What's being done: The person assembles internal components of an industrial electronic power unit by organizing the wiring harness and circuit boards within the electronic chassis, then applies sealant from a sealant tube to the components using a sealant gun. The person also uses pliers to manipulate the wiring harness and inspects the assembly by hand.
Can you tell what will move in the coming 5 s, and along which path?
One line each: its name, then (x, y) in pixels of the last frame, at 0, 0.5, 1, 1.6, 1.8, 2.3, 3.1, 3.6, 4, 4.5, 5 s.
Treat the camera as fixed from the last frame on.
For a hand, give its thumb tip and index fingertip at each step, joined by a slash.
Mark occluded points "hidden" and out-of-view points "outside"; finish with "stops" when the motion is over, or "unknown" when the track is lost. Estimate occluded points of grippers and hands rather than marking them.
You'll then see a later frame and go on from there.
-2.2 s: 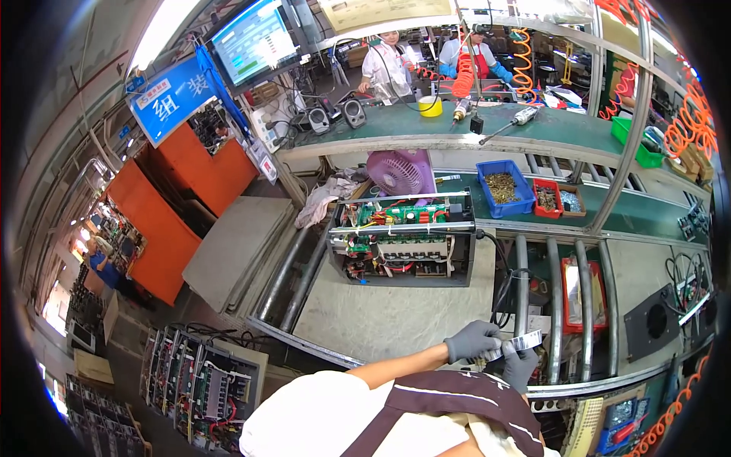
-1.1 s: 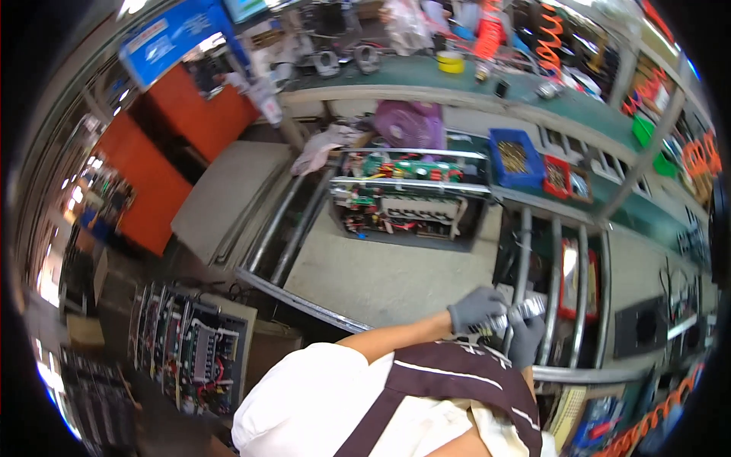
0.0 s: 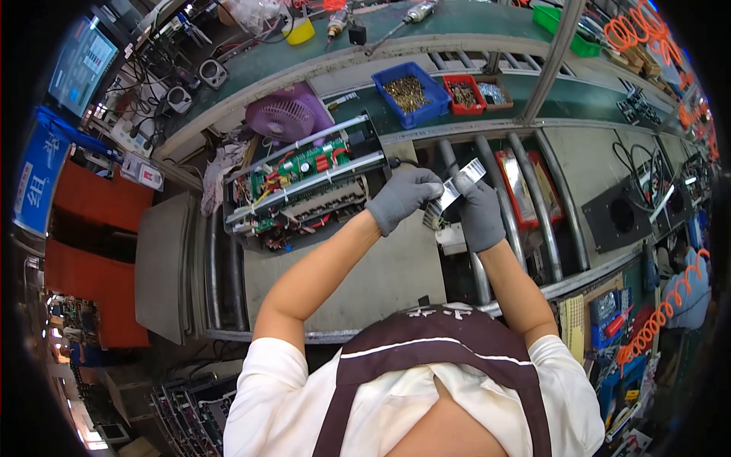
barcode label strip: (450, 191) (382, 84) (369, 61) (371, 68) (372, 72) (387, 77) (496, 248) (512, 277) (505, 270) (475, 265) (460, 253)
left hand: (440, 187)/(442, 191) (376, 82)/(375, 85) (362, 63)/(357, 66) (361, 67)/(354, 66) (360, 69)/(359, 70) (385, 73)/(384, 78) (473, 244)/(474, 246) (491, 273)/(490, 280) (479, 272)/(476, 277) (464, 267)/(456, 276) (455, 243)/(459, 248)
right hand: (459, 177)/(452, 175) (390, 74)/(393, 77) (379, 59)/(382, 63) (380, 65)/(380, 68) (381, 67)/(380, 70) (394, 73)/(394, 67) (487, 251)/(486, 250) (499, 282)/(501, 280) (488, 280)/(489, 280) (467, 273)/(473, 265) (476, 236)/(467, 236)

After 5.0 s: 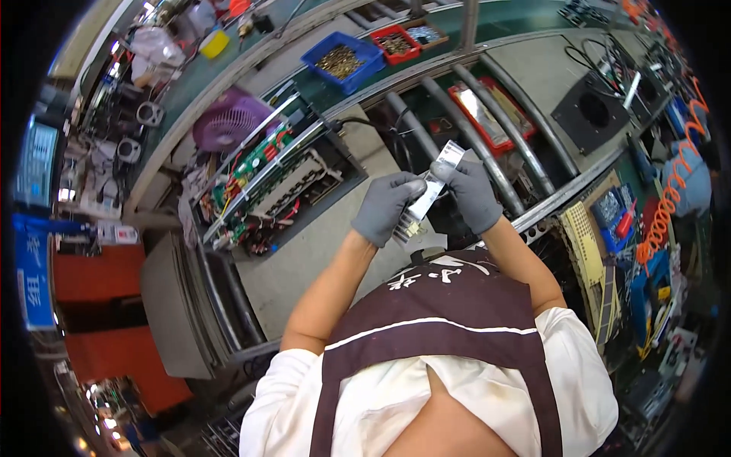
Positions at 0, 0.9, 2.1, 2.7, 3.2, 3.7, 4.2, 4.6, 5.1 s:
barcode label strip: (429, 192) (425, 179) (430, 185) (430, 186) (431, 189) (422, 176) (410, 175) (382, 146) (349, 99)
left hand: (420, 183)/(427, 187) (410, 187)/(410, 182) (420, 189)/(424, 192) (420, 190)/(424, 192) (422, 188)/(424, 188) (412, 179)/(414, 178) (402, 178)/(403, 177) (369, 155)/(371, 152) (333, 102)/(334, 108)
right hand: (439, 168)/(431, 172) (425, 165)/(420, 164) (424, 180)/(425, 178) (426, 181)/(423, 177) (427, 179)/(426, 175) (418, 166)/(419, 166) (406, 161)/(409, 166) (395, 126)/(389, 133) (352, 88)/(351, 85)

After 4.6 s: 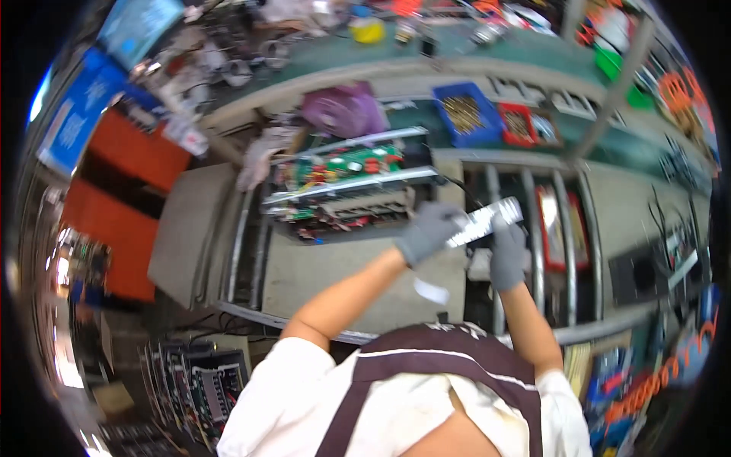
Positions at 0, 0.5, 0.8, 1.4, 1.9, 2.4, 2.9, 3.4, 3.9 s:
barcode label strip: (477, 224) (474, 169) (447, 107) (441, 83) (449, 94) (495, 146) (510, 274) (502, 293) (504, 287)
left hand: (464, 226)/(465, 222) (461, 163)/(458, 167) (438, 106)/(438, 109) (433, 78)/(429, 80) (445, 88)/(445, 90) (489, 141)/(489, 142) (496, 266)/(502, 268) (494, 283)/(499, 286) (496, 283)/(502, 285)
right hand: (498, 216)/(489, 217) (483, 162)/(481, 157) (452, 101)/(454, 104) (447, 79)/(448, 81) (457, 84)/(458, 86) (501, 139)/(501, 136) (508, 271)/(510, 267) (507, 287)/(507, 283) (509, 283)/(508, 281)

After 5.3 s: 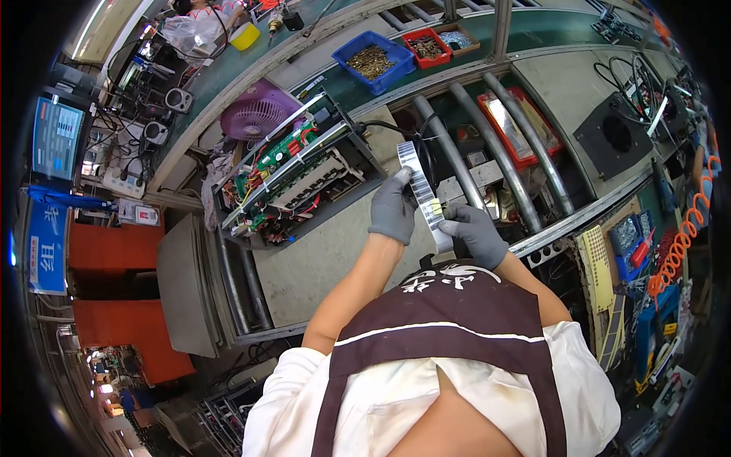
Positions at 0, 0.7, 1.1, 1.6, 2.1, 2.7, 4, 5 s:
barcode label strip: (424, 194) (420, 192) (421, 191) (425, 193) (422, 192) (428, 191) (435, 193) (441, 147)
left hand: (405, 171)/(411, 167) (402, 173)/(408, 167) (404, 176)/(410, 170) (409, 178)/(417, 172) (407, 185)/(418, 172) (416, 183)/(427, 176) (420, 183)/(429, 181) (426, 154)/(429, 152)
right hand: (443, 225)/(439, 219) (439, 225)/(435, 223) (438, 216)/(432, 221) (438, 210)/(434, 223) (431, 208)/(428, 224) (436, 208)/(434, 201) (441, 199)/(433, 195) (435, 131)/(435, 128)

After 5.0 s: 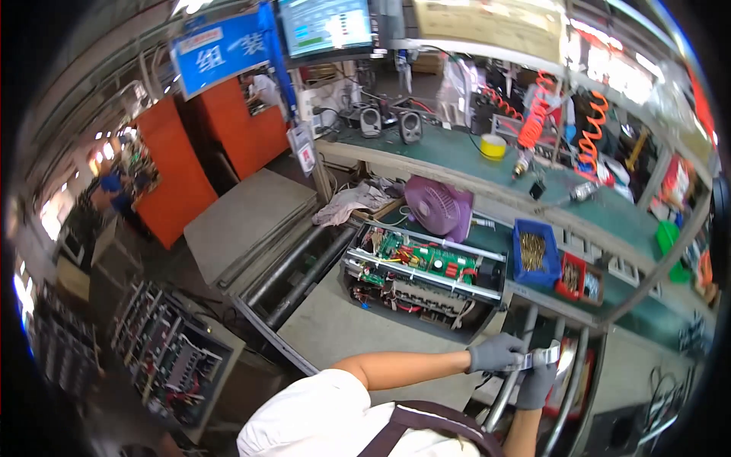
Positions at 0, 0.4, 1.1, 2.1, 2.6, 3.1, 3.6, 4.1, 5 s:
barcode label strip: (528, 360) (536, 313) (522, 227) (523, 224) (561, 261) (573, 299) (574, 281) (575, 281) (592, 269)
left hand: (515, 356)/(517, 355) (525, 310)/(525, 309) (517, 226)/(517, 225) (520, 218)/(521, 221) (555, 253)/(554, 257) (576, 286)/(578, 286) (574, 268)/(577, 269) (565, 263)/(569, 266) (568, 246)/(576, 257)
right hand: (536, 349)/(537, 346) (544, 305)/(545, 297) (530, 222)/(529, 225) (532, 216)/(532, 219) (565, 251)/(564, 248) (587, 286)/(585, 281) (583, 267)/(579, 268) (579, 269)/(578, 267) (606, 242)/(599, 238)

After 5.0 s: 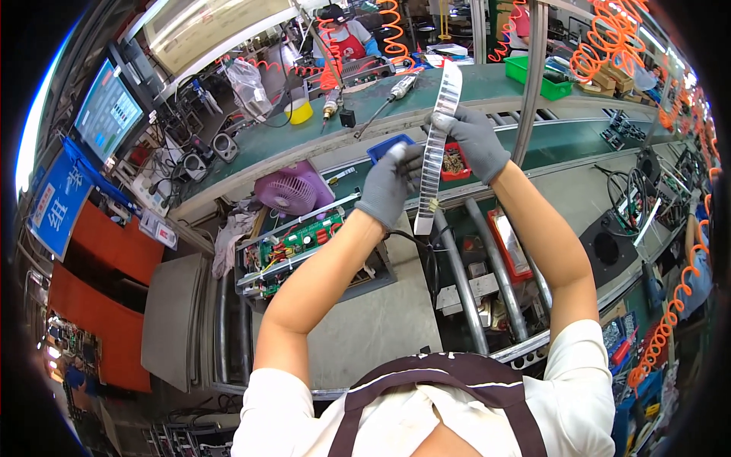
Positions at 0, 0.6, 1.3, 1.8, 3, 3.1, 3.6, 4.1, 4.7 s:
barcode label strip: (434, 151) (425, 106) (376, 51) (391, 49) (422, 141) stops
black power cable: (429, 256) (429, 256) (429, 256) (429, 256) (429, 256) (422, 257) (435, 308) (342, 301) (329, 314)
power unit with black fan panel and coiled cord: (623, 234) (623, 234) (623, 234) (623, 234) (555, 276) (550, 280) (549, 283) (550, 275) (541, 275)
left hand: (403, 146)/(420, 150) (411, 71)/(411, 71) (360, 30)/(362, 30) (374, 22)/(373, 21) (424, 286)/(417, 266) (428, 270)/(413, 260) (420, 323)/(423, 328) (311, 322)/(305, 313) (296, 325)/(291, 318)
right hand: (436, 117)/(429, 118) (420, 80)/(421, 83) outside/(370, 0) outside (540, 288)/(554, 266) (537, 291)/(552, 265) (539, 288)/(555, 263) (539, 286)/(553, 265) (524, 291)/(536, 273)

